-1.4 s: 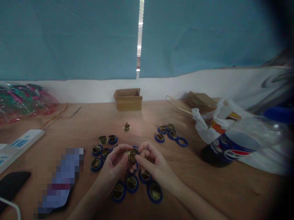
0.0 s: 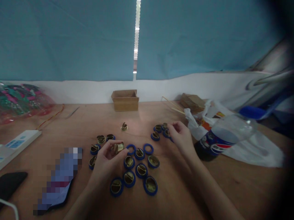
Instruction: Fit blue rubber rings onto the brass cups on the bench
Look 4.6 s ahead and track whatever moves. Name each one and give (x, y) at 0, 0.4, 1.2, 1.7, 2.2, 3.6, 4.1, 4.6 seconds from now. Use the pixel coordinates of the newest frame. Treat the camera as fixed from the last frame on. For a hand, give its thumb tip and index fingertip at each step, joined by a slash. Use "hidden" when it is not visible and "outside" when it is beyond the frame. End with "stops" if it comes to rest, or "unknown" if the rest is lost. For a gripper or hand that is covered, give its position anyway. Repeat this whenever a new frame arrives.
brass cup: (119, 148) (121, 148) (130, 154) (130, 149) (129, 149) (129, 151) (130, 151) (133, 153)
blue rubber ring: hidden hidden (142, 140) (130, 149) (129, 150) (129, 151) (131, 151) (133, 153)
left hand: (128, 149)/(123, 143) (129, 151)/(124, 142) (137, 160)/(136, 150) (131, 157)/(133, 143) (125, 150)/(130, 144) (128, 153)/(133, 145) (131, 156)/(134, 145) (134, 158)/(136, 147)
right hand: (168, 124)/(169, 127) (175, 139)/(177, 137) (142, 144)/(139, 136) (133, 156)/(133, 146) (138, 148)/(132, 145) (135, 154)/(135, 162) (136, 154)/(138, 162) (137, 151)/(136, 153)

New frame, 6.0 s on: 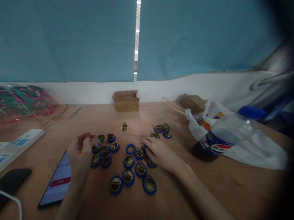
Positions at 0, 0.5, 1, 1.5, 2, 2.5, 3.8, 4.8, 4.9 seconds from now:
brass cup: (124, 127) (125, 127) (128, 126) (131, 140) (133, 144) (136, 146) (138, 143) stops
blue rubber ring: (147, 150) (149, 149) (150, 147) (148, 142) (142, 138) (136, 145) (137, 141) stops
left hand: (89, 136)/(91, 133) (124, 126)/(124, 120) (128, 126)/(130, 124) (136, 143)/(137, 134) (140, 150)/(136, 134) (138, 153)/(139, 139) (134, 143)/(138, 136) stops
right hand: (147, 147)/(142, 147) (144, 152)/(146, 147) (146, 141)/(149, 143) (147, 136)/(151, 139) (141, 145)/(143, 137) (136, 154)/(134, 143) (137, 150)/(136, 134) (145, 138)/(141, 138) (144, 140)/(138, 140)

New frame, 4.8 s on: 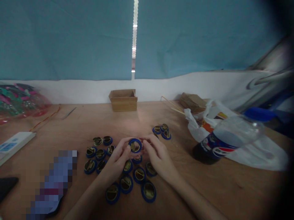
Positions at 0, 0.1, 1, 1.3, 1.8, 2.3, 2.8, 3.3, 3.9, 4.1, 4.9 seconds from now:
brass cup: (135, 146) (135, 148) (134, 152) (135, 152) (136, 151) (137, 147) (137, 147) (137, 148) stops
blue rubber ring: (135, 145) (135, 147) (134, 152) (135, 152) (136, 151) (137, 147) (137, 147) (137, 148) stops
left hand: (132, 145)/(136, 139) (133, 146)/(137, 140) (133, 147)/(134, 151) (134, 148)/(134, 152) (133, 148)/(138, 148) (133, 146)/(137, 143) (134, 148)/(135, 147) (134, 152)/(135, 151) (136, 154)/(136, 151) (137, 154)/(134, 152) (137, 156)/(140, 151)
right hand: (144, 141)/(139, 141) (142, 144)/(136, 143) (140, 147)/(138, 153) (141, 148)/(140, 154) (142, 146)/(142, 153) (140, 144)/(136, 143) (140, 152)/(135, 141) (143, 152)/(135, 145) (143, 154)/(135, 143) (142, 152)/(135, 141) (142, 152)/(137, 147)

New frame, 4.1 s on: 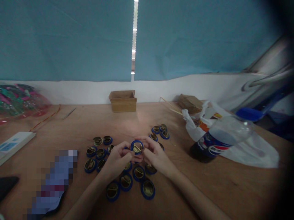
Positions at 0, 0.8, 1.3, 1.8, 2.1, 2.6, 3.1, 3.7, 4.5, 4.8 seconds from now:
brass cup: (137, 147) (137, 149) (138, 144) (137, 145) (137, 147) (133, 142) (134, 143) (134, 144) (136, 145) (138, 147)
left hand: (137, 153)/(134, 151) (137, 155)/(140, 150) (136, 146)/(141, 146) (133, 144)/(134, 142) (133, 145)/(135, 147) (135, 146)/(133, 139) (137, 148)/(135, 139) (138, 148)/(135, 140) (139, 150)/(137, 143) (141, 152)/(139, 145)
right hand: (142, 151)/(135, 141) (142, 150)/(137, 146) (143, 144)/(138, 144) (141, 140)/(138, 145) (140, 142)/(140, 150) (140, 146)/(134, 144) (165, 131)/(164, 131) (174, 145)/(171, 143) (171, 150)/(163, 144) (170, 150)/(166, 146)

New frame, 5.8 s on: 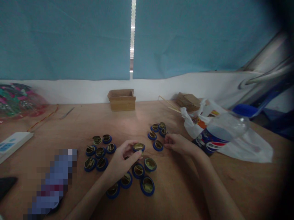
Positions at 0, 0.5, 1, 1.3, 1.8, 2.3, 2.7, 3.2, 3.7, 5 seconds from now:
brass cup: (138, 146) (137, 145) (141, 158) (137, 151) (137, 151) (138, 152) (133, 145) stops
blue rubber ring: (138, 147) (137, 146) (141, 160) (137, 153) (137, 152) (138, 154) (133, 146) (135, 148) (135, 147) (133, 146)
thin metal pin: hidden (166, 147) (141, 141) (141, 139) (142, 139) (142, 140) (141, 140) (139, 141) hidden hidden
left hand: (141, 151)/(140, 144) (140, 152)/(139, 142) (140, 165)/(147, 152) (136, 157)/(143, 145) (136, 155)/(142, 145) (136, 159)/(143, 147) (133, 149)/(138, 140) (135, 155)/(137, 141) (139, 155)/(135, 141) (139, 154)/(135, 139)
right hand: (166, 145)/(167, 145) (161, 142)/(165, 144) (141, 139)/(143, 143) (143, 137)/(144, 143) (144, 136)/(144, 143) (144, 135)/(144, 141) (144, 133)/(144, 144) (141, 136)/(141, 143) (146, 130)/(149, 145) (145, 136)/(145, 144)

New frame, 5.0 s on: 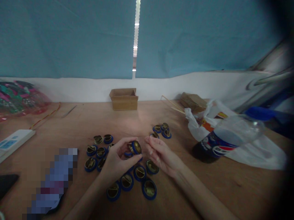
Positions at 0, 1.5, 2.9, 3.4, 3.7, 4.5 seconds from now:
left hand: (141, 156)/(137, 140) (137, 156)/(141, 143) (129, 153)/(138, 141) (130, 152)/(138, 144) stops
right hand: (148, 138)/(148, 146) (139, 150)/(146, 153) (136, 158)/(137, 161) (136, 159)/(138, 167) (136, 159)/(138, 167) (138, 160)/(142, 168)

